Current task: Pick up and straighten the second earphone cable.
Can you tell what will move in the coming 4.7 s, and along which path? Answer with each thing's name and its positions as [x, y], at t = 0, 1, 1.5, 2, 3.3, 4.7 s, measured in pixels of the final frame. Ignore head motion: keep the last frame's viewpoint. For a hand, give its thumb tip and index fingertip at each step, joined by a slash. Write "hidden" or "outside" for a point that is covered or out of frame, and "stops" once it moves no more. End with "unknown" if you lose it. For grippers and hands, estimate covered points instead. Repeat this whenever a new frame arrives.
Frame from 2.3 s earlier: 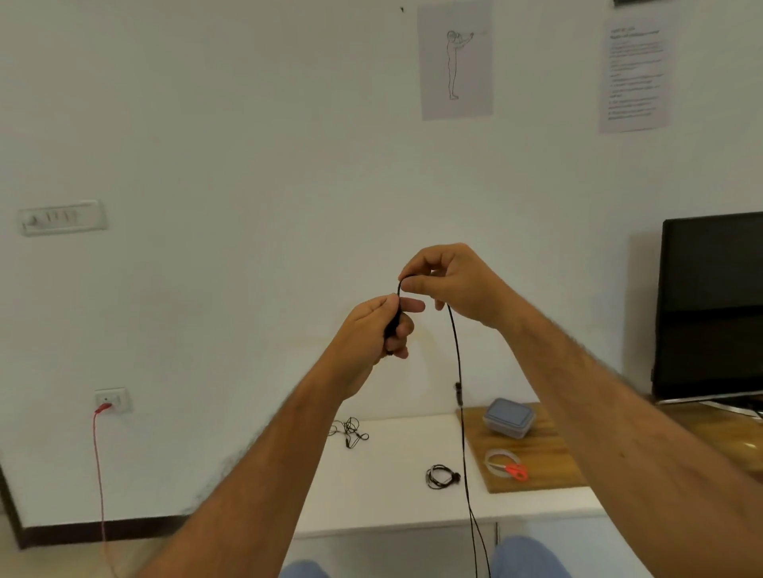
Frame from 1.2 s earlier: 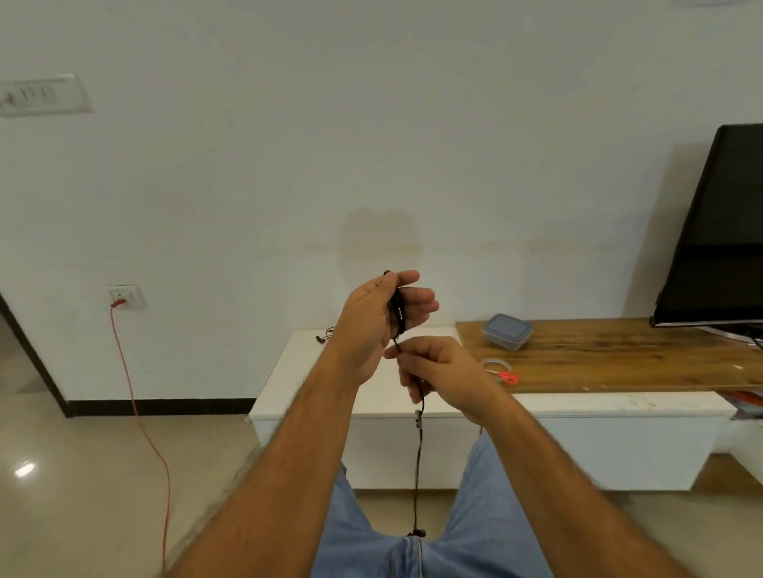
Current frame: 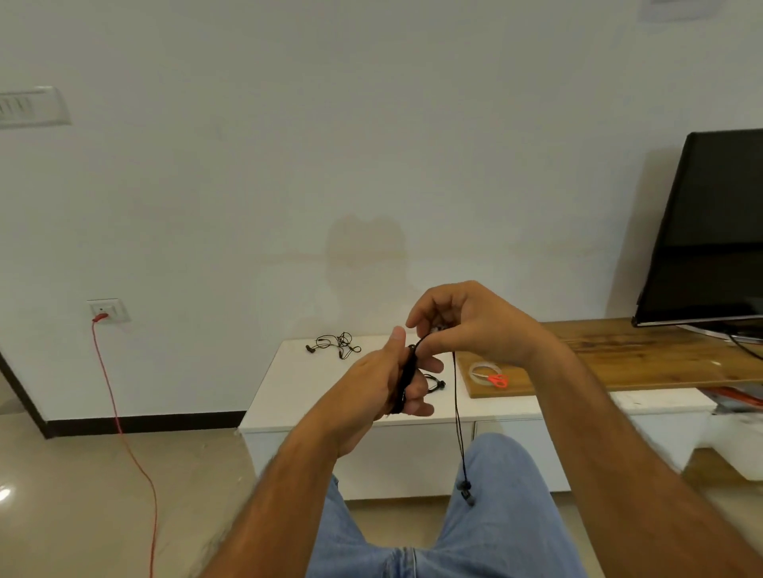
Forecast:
black earphone cable: [405, 377] [396, 323] [401, 352] [423, 364] [395, 344] [389, 435]
left hand: [402, 328]/[443, 373] [354, 266]/[423, 289] [362, 290]/[431, 328] [393, 291]/[467, 360] [380, 303]/[420, 322] [395, 345]/[395, 408]
right hand: [415, 350]/[409, 329] [397, 391]/[382, 398] [423, 358]/[422, 368] [432, 299]/[433, 299] [409, 387]/[394, 380] [389, 405]/[389, 400]

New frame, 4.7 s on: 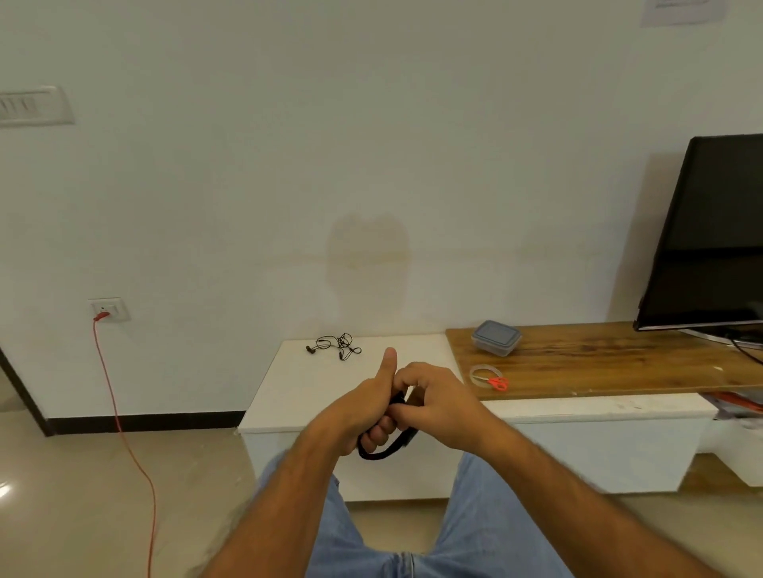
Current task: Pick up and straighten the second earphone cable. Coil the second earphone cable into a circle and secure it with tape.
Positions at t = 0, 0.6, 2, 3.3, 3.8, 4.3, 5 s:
black earphone cable: [389, 439] [384, 426] [371, 387] stops
left hand: [395, 348]/[394, 412] [391, 367]/[400, 412] [361, 387]/[362, 383] [358, 374]/[360, 376] [377, 371]/[377, 369] [462, 374]/[458, 368] [475, 381]/[469, 379]
right hand: [388, 408]/[389, 404] [387, 404]/[383, 405] [376, 382]/[373, 382] [387, 374]/[382, 373] [418, 365]/[413, 365] [500, 374]/[495, 372] [491, 381]/[490, 376]

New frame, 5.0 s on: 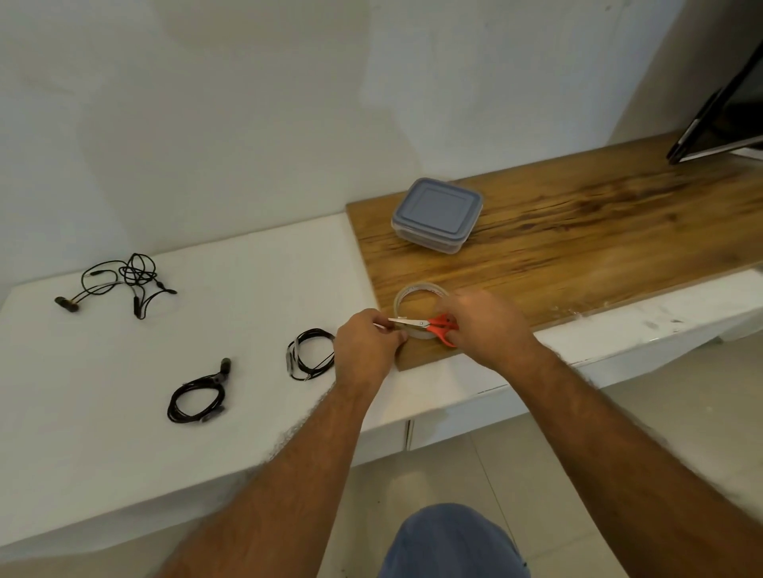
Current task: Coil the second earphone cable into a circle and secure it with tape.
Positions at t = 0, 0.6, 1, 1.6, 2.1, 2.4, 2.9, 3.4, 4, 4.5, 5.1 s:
orange-handled scissors: [433, 327] [421, 346] [433, 325] [433, 313] [421, 318] [425, 359] [405, 390] [403, 384] [413, 371] [418, 353] [422, 342]
small piece of clear tape: hidden [386, 328] [387, 328] [372, 338] [355, 356] [353, 356] [356, 356] [354, 357] [357, 350] [356, 342] [358, 340]
left hand: [405, 329]/[393, 325] [402, 330]/[404, 328] [391, 325]/[401, 326] [365, 336]/[382, 348] [349, 352]/[362, 376] [356, 356]/[364, 370] [360, 356]/[369, 359] [360, 358]/[367, 363] [362, 351]/[370, 347] [362, 340]/[369, 337] [358, 339]/[372, 335]
right hand: [437, 327]/[433, 314] [417, 364]/[418, 348] [419, 352]/[428, 325] [428, 332]/[429, 312] [411, 333]/[417, 315] [415, 364]/[413, 365] [394, 380]/[388, 403] [391, 380]/[386, 395] [401, 381]/[404, 380] [415, 366]/[426, 362] [427, 350]/[431, 343]

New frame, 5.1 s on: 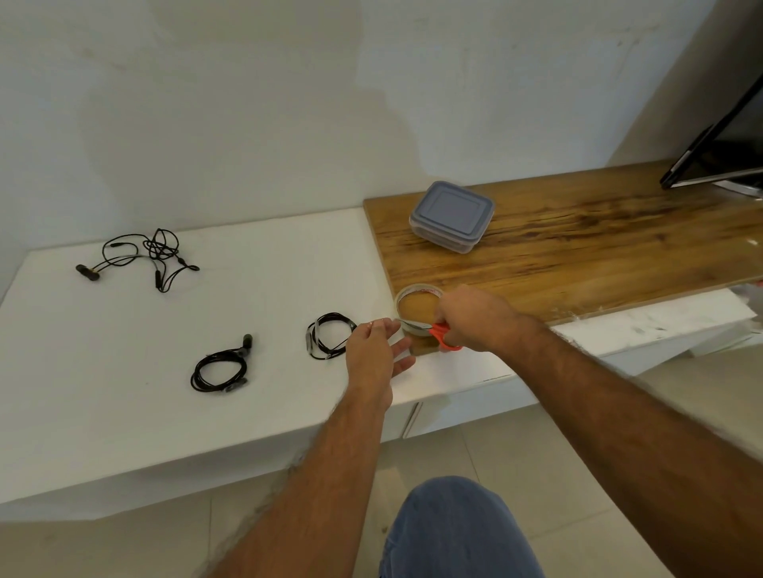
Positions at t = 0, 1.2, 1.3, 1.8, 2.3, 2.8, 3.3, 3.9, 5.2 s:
small piece of clear tape: [379, 324] [365, 325] [356, 323] [263, 345] [196, 364] [222, 320] [225, 348] [229, 341] [227, 351]
left hand: [379, 324]/[392, 321] [362, 323]/[374, 321] [352, 321]/[366, 319] [244, 346]/[266, 341] [170, 371]/[186, 370] [139, 337]/[164, 344] [218, 350]/[219, 333] [217, 353]/[217, 354] [217, 344]/[231, 344]
right hand: [441, 338]/[444, 333] [444, 321]/[437, 315] [439, 306]/[429, 292] [281, 339]/[281, 345] [211, 354]/[201, 366] [221, 302]/[216, 310] [239, 330]/[236, 338] [240, 324]/[246, 325] [233, 347]/[237, 346]

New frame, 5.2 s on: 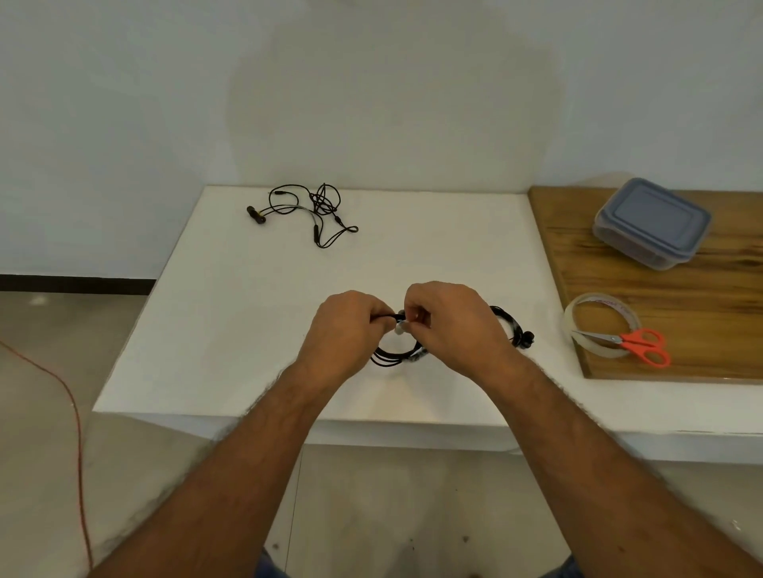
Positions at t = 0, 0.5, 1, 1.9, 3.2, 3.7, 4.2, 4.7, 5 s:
black earphone cable: [397, 340] [400, 337] [400, 339] [397, 344] [401, 353] [413, 351] [434, 356] [442, 364] [426, 348]
small piece of clear tape: [399, 324] [403, 314] [399, 314] [395, 321] [405, 328] [420, 331] [435, 335] [444, 338] [427, 322]
left hand: [390, 314]/[398, 317] [394, 313]/[401, 322] [391, 316]/[398, 325] [392, 323]/[396, 337] [392, 329]/[403, 330] [415, 323]/[429, 322] [426, 336]/[433, 330] [441, 337]/[447, 335] [414, 315]/[420, 320]
right hand: [403, 321]/[414, 322] [404, 317]/[407, 304] [402, 315]/[405, 310] [405, 317]/[405, 312] [415, 311]/[409, 316] [423, 323]/[419, 325] [440, 335]/[430, 339] [443, 345]/[432, 351] [433, 312]/[426, 312]

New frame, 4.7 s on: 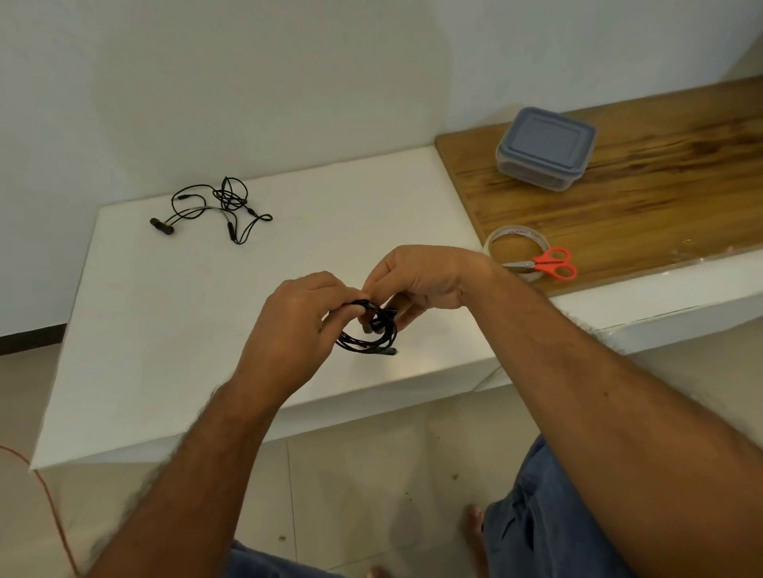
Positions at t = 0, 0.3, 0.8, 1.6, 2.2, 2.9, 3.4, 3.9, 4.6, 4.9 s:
black earphone cable: [367, 328] [351, 317] [341, 317] [332, 321] [341, 325] [349, 318] [347, 311] [344, 300] [346, 266] [349, 264]
small piece of clear tape: [367, 303] [348, 292] [332, 295] [325, 297] [332, 301] [341, 295] [337, 285] [337, 278] hidden hidden
left hand: [359, 303]/[366, 299] [332, 289]/[341, 292] [321, 303]/[335, 312] [317, 298]/[325, 306] [327, 304]/[332, 312] [337, 293]/[344, 299] [328, 286]/[337, 290] [318, 277]/[332, 268] [307, 277]/[302, 257] [310, 277]/[306, 254]
right hand: [367, 310]/[359, 318] [351, 281]/[346, 282] [348, 291]/[328, 292] [326, 293]/[325, 303] [342, 304]/[337, 298] [352, 299]/[346, 298] [339, 291]/[336, 277] [349, 279]/[342, 281] [353, 248]/[349, 250] [358, 242]/[360, 236]

